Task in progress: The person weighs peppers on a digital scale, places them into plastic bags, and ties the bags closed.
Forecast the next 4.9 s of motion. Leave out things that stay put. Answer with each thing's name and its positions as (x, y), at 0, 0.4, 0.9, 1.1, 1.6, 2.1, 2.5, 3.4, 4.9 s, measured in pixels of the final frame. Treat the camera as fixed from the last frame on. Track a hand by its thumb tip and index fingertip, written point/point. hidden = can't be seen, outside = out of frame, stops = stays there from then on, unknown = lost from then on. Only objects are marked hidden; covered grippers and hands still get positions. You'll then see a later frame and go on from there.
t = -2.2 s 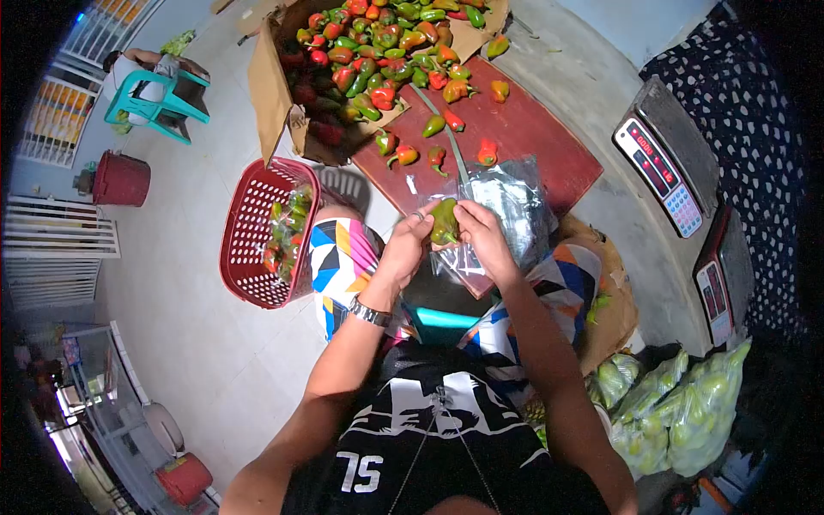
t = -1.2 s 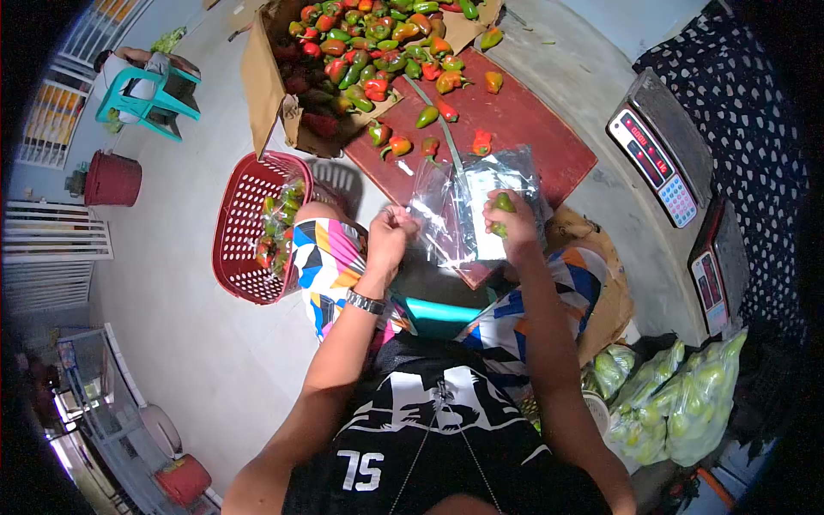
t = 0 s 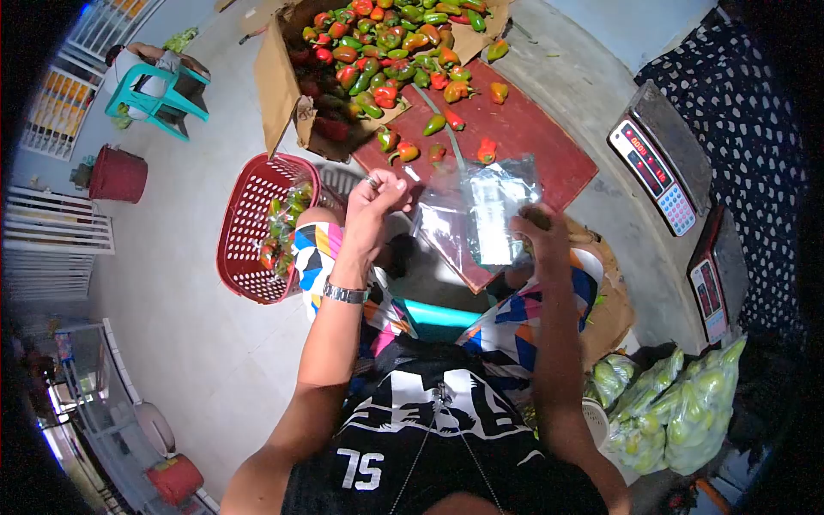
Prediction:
green pepper: (533, 220) (506, 259) (536, 244) (535, 225) (533, 233) (517, 262) (508, 234) (511, 247) (501, 251)
clear plastic bag: (409, 203) (452, 250) (397, 260) (414, 255) (427, 249) (446, 240) (446, 257) (448, 273) (447, 276)
left hand: (400, 182)/(398, 185) (471, 242)/(483, 231) (404, 220)/(407, 223) (404, 225)/(406, 227) (386, 219)/(372, 206) (454, 241)/(457, 229) (451, 242)/(456, 248) (452, 250)/(456, 246) (454, 252)/(455, 251)
right hand: (514, 221)/(519, 215) (484, 261)/(492, 250) (515, 238)/(527, 237) (514, 225)/(530, 218) (510, 230)/(511, 226) (489, 269)/(502, 218) (477, 238)/(479, 226) (481, 239)/(483, 236) (474, 252)/(473, 237)

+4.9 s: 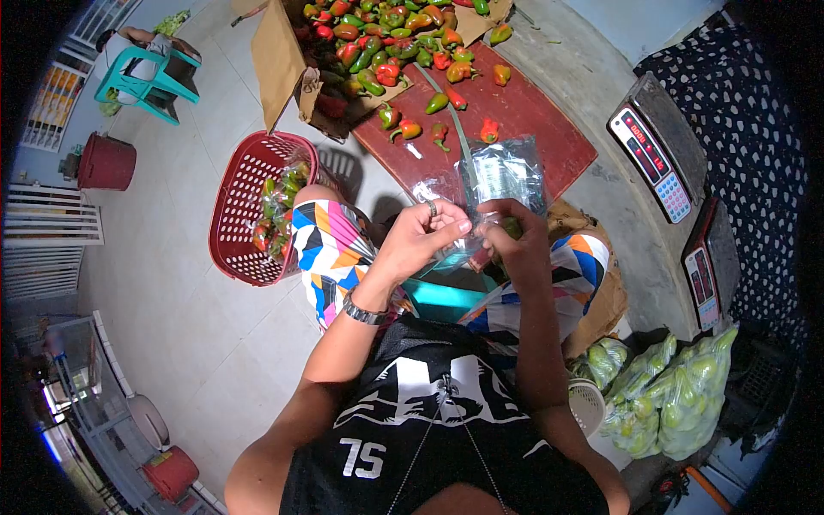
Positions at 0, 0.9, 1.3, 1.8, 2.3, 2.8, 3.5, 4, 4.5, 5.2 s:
green pepper: (511, 227) (496, 244) (488, 248) (464, 255) (457, 228) (462, 223) (451, 161) (455, 147) (469, 168) (470, 19)
clear plastic bag: (457, 251) (455, 263) (451, 246) (434, 218) (431, 212) (439, 205) (416, 229) (407, 239) (424, 135) (398, 145)
left hand: (465, 227)/(464, 226) (443, 229)/(448, 233) (443, 221)/(446, 225) (410, 224)/(417, 220) (408, 223)/(420, 202) (414, 224)/(441, 195) (438, 315)/(434, 309) (437, 291)/(433, 288) (431, 143)/(407, 121) (366, 173)/(374, 145)
right hand: (486, 227)/(483, 212) (466, 241)/(471, 243) (470, 243)/(480, 238) (463, 258)/(458, 245) (448, 221)/(452, 218) (472, 225)/(459, 188) (457, 168)/(436, 136) (458, 158)/(440, 120) (468, 174)/(467, 130) (447, 21)/(459, 25)

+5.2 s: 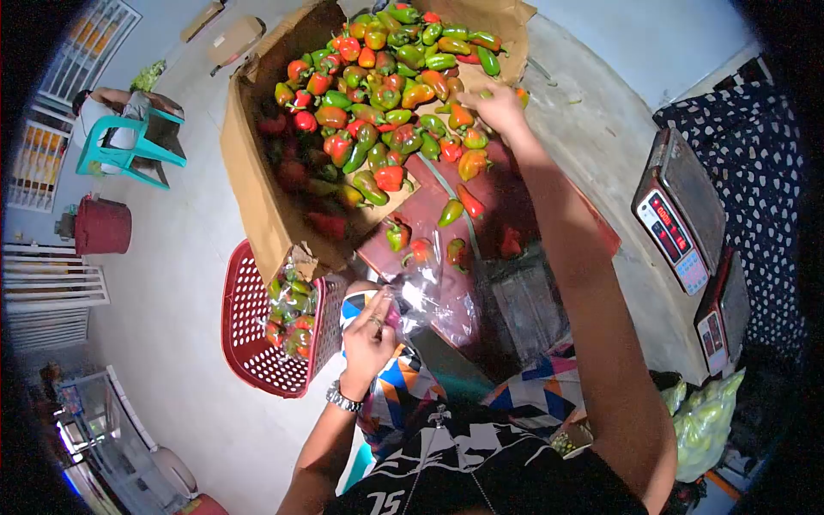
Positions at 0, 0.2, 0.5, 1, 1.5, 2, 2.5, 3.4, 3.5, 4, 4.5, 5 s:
green pepper: (484, 95) (485, 98) (487, 101) (489, 107) (516, 143) (687, 163) (694, 177) (705, 200) stops
red-orange pepper: (435, 84) (435, 84) (434, 78) (470, 82) (501, 107) (676, 152) (700, 193) (695, 197) stops
brownish-green pepper: (416, 94) (416, 94) (416, 94) (416, 94) (416, 94) (416, 94) (416, 94) (416, 94) (416, 94) (416, 94) (441, 103) (484, 129)
bright green pepper: hidden hidden hidden (440, 91) (440, 91) (440, 91) (440, 91) (440, 91) (440, 91) (440, 91) (440, 91) (459, 86)
left hand: (383, 326)/(389, 295) (384, 320)/(390, 292) (384, 313)/(390, 291) (379, 318)/(384, 299) (375, 319)/(380, 299) (370, 323)/(376, 303) (378, 321)/(382, 297) (379, 319)/(383, 296) (378, 321)/(382, 298) (373, 324)/(376, 300) (368, 319)/(373, 298) (369, 316)/(373, 298)
right hand: (457, 103)/(470, 102) (427, 80)/(451, 68) (425, 91)/(451, 80) (471, 82)/(465, 82) (516, 105)/(485, 114) (666, 159)/(695, 158) (695, 192)/(713, 198) (711, 193)/(721, 203) (713, 207)/(716, 215) (604, 259)/(597, 268) (440, 119)/(443, 94) (445, 103)/(451, 100)

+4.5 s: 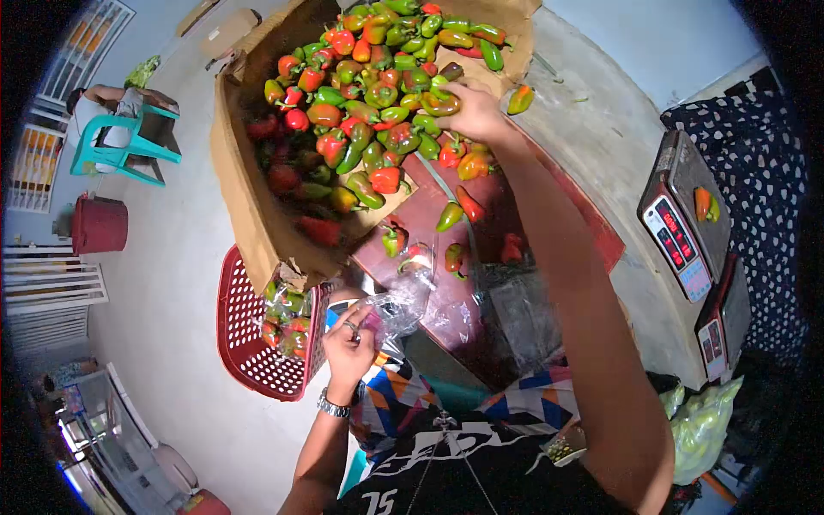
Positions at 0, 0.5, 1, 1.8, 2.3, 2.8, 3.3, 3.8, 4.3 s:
brownish-green pepper: (440, 102) (484, 132) (549, 187) (688, 243) (725, 264) (737, 283) (723, 251) stops
bright green pepper: (439, 84) (460, 82) (519, 155) (720, 233) stops
right hand: (439, 117)/(443, 91) (445, 100)/(451, 96) (578, 171)/(515, 151) (707, 233)/(714, 247) (732, 244)/(724, 250) (743, 281)/(742, 276) (731, 247)/(724, 246) (734, 259)/(731, 266) (534, 364)/(536, 368)

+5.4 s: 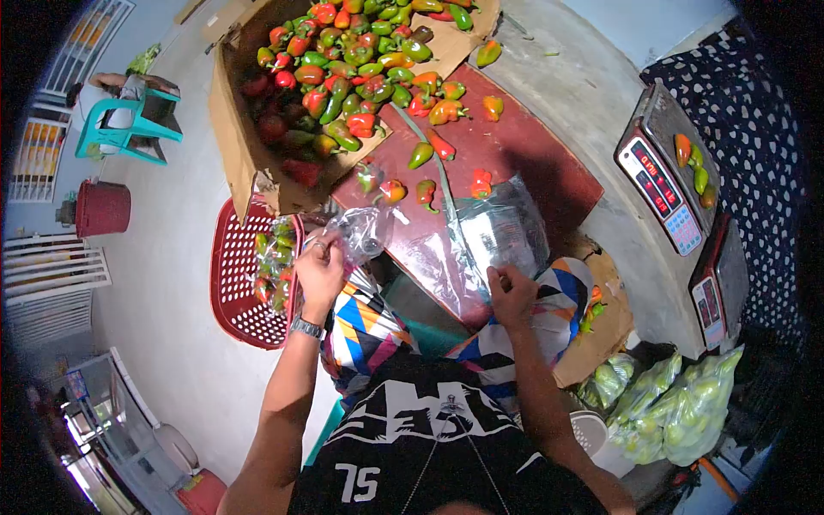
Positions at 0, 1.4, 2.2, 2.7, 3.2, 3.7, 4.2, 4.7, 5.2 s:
bright green pepper: (700, 179) (700, 179) (700, 179) (700, 179) (700, 179) (700, 179) (700, 179) (703, 175) (656, 195)
slender red-green pepper: hidden (649, 235) (694, 177) (693, 189) (685, 193) (684, 198) hidden hidden hidden
right hand: (490, 271)/(495, 276) (646, 240)/(645, 240) (696, 187)/(706, 180) (690, 196)/(701, 196) (697, 189)/(683, 193) (686, 185)/(681, 202) (702, 182)/(716, 184) (701, 179)/(712, 181) (676, 189)/(659, 167)

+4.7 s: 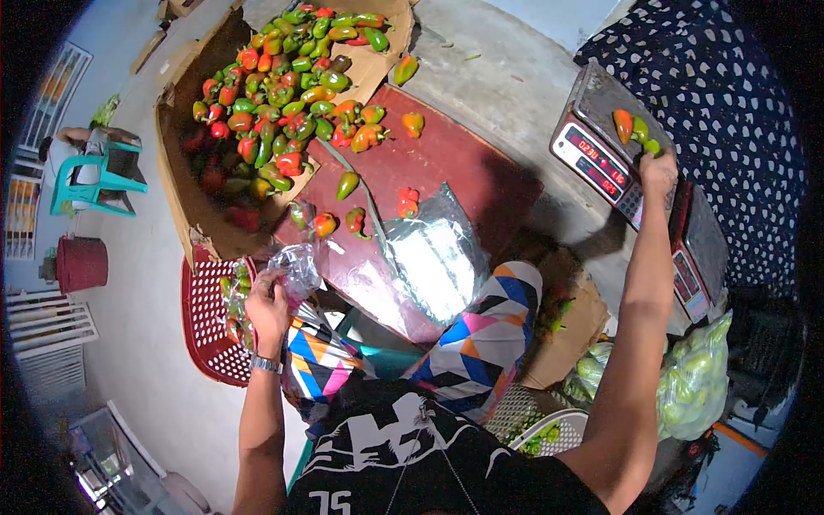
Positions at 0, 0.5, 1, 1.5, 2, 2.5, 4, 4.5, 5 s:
bright green pepper: (651, 147) (591, 179) (458, 183) (360, 168) (364, 162) (365, 171) stops
round green pepper: hidden hidden hidden hidden hidden (287, 92) (651, 154) stops
right hand: (650, 151)/(663, 151) (613, 168)/(590, 149) (454, 187)/(448, 174) (347, 181)/(346, 159) (343, 153)/(343, 143) (284, 95)/(288, 77) (644, 153)/(668, 142) (418, 299)/(421, 294) (427, 261)/(433, 262)

